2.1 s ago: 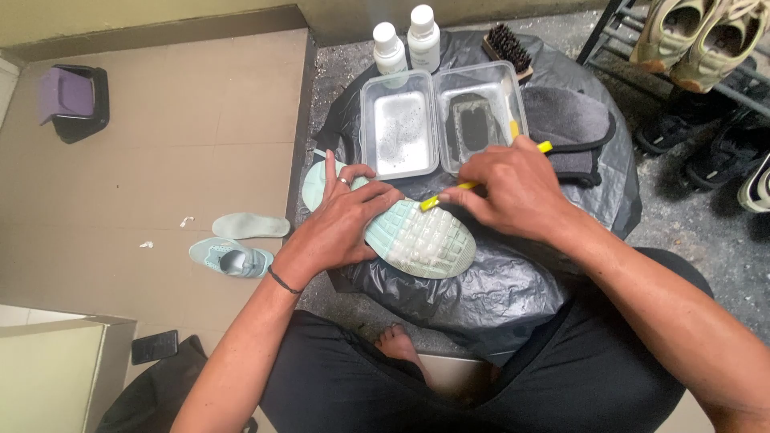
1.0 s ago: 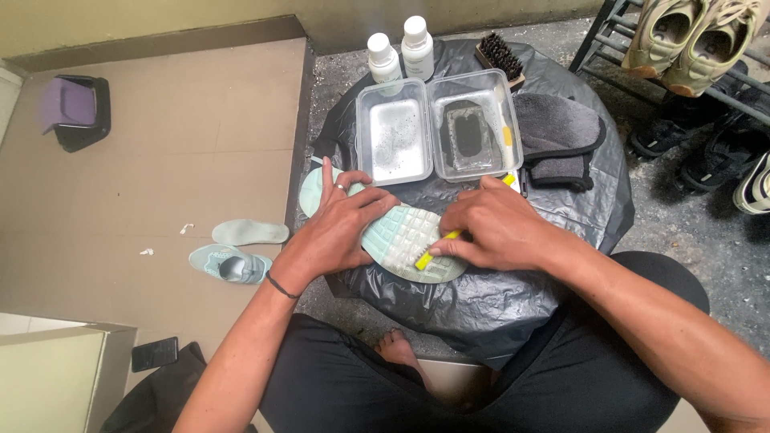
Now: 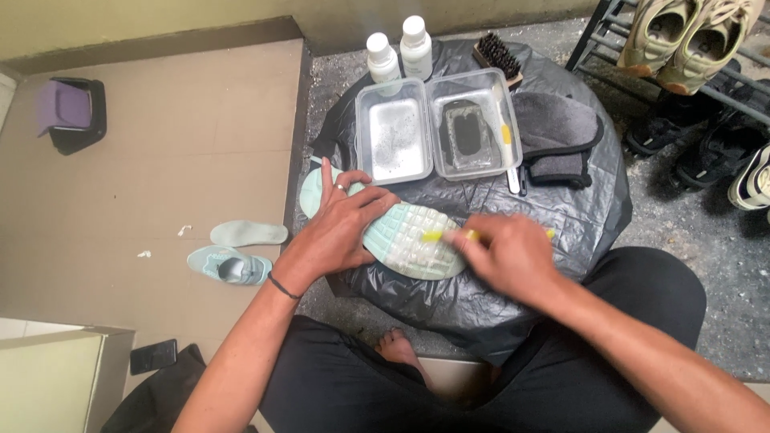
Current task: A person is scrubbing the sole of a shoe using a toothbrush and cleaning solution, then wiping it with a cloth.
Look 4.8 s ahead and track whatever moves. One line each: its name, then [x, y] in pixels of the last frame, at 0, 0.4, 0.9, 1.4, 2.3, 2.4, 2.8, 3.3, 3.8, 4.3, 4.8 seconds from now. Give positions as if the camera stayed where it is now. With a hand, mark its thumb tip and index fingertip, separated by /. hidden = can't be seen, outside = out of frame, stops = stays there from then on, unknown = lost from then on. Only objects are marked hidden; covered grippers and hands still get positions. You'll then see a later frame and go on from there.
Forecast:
yellow toothbrush: [488, 235] [502, 219] [484, 242] [484, 186] [484, 172] [473, 196] [467, 203] [476, 186] [483, 174] [469, 202] [487, 171]
right hand: [450, 238]/[466, 250] [468, 213]/[487, 225] [443, 248]/[465, 258] [455, 220]/[469, 212] [461, 208]/[479, 191] [448, 239]/[462, 217] [444, 247]/[458, 225] [446, 228]/[464, 209] [457, 215]/[474, 197] [440, 248]/[457, 227] [459, 208]/[475, 195]

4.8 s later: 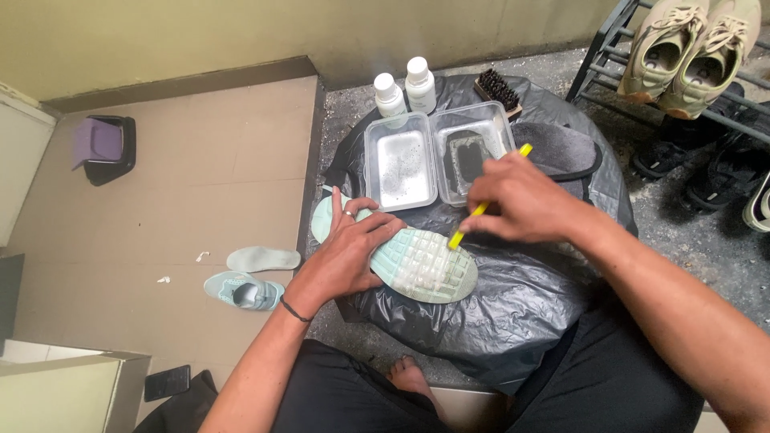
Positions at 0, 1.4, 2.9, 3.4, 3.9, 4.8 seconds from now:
yellow toothbrush: [490, 197] [479, 205] [468, 193] [434, 234] [459, 198] [460, 203]
right hand: [463, 233]/[479, 220] [453, 242]/[470, 229] [442, 225]/[457, 213] [406, 268]/[426, 257] [423, 223]/[442, 218] [422, 224]/[438, 222]

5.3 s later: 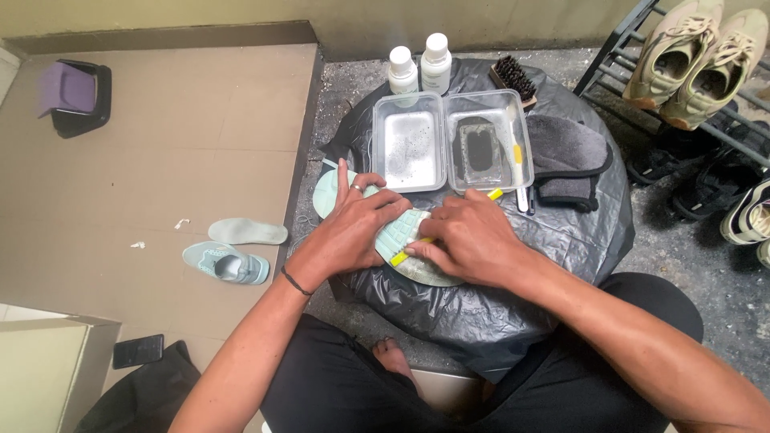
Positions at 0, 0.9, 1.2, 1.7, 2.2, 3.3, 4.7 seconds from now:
yellow toothbrush: [446, 227] [469, 199] [472, 195] [458, 211] [461, 209] [463, 215] [506, 187]
right hand: [410, 247]/[429, 243] [429, 217]/[451, 223] [432, 213]/[453, 221] [417, 231]/[432, 230] [419, 227]/[442, 231] [421, 240]/[438, 238] [465, 207]/[483, 205]

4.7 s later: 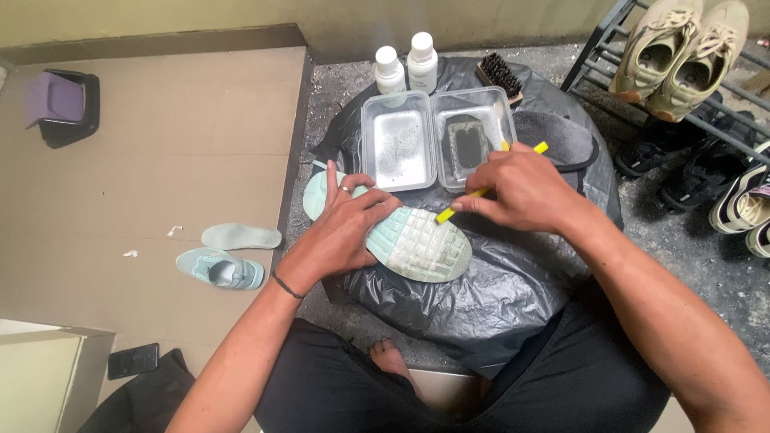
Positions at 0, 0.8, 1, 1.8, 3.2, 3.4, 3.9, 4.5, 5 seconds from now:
yellow toothbrush: [492, 183] [473, 219] [493, 189] [469, 219] [490, 185] [469, 220] [488, 190] [483, 188] [448, 224]
right hand: [452, 204]/[470, 201] [435, 250]/[454, 242] [453, 222]/[473, 213] [440, 255]/[451, 245] [457, 218]/[473, 207] [438, 256]/[451, 247] [450, 219]/[469, 214] [446, 209]/[467, 205] [412, 251]/[430, 249]

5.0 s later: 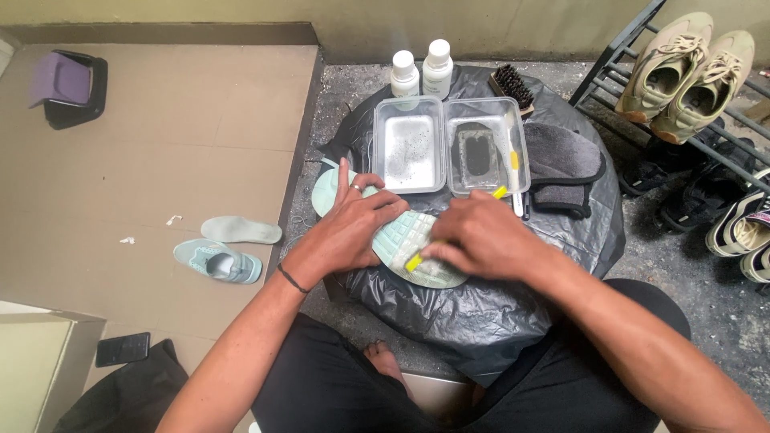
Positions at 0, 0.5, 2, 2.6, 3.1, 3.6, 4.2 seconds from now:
yellow toothbrush: [456, 229] [471, 198] [476, 209] [475, 225] [497, 212] [503, 205] [488, 221]
right hand: [419, 253]/[437, 252] [431, 213]/[452, 221] [433, 222]/[449, 232] [436, 243]/[448, 245] [456, 236]/[472, 238] [462, 229]/[479, 227] [452, 252]/[458, 243]

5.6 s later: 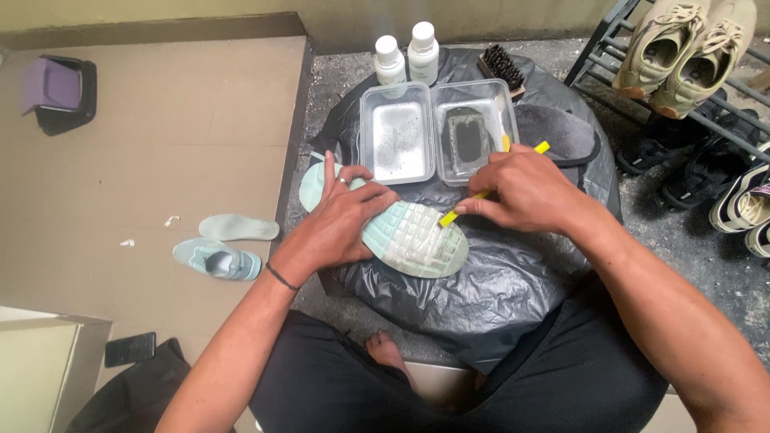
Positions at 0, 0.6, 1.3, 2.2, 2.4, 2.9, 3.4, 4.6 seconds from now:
yellow toothbrush: [494, 184] [493, 186] [437, 134] [424, 142] stops
gray cloth with black trim: [559, 141] [559, 141] [559, 141] [552, 152] [557, 151] [478, 195] [437, 237] [477, 251]
right hand: [457, 208]/[474, 204] [459, 212]/[476, 206] [422, 142]/[423, 139] [533, 141]/[560, 116] [550, 138]/[571, 129] [483, 224]/[473, 161] [389, 258]/[376, 228] [433, 270]/[437, 263]

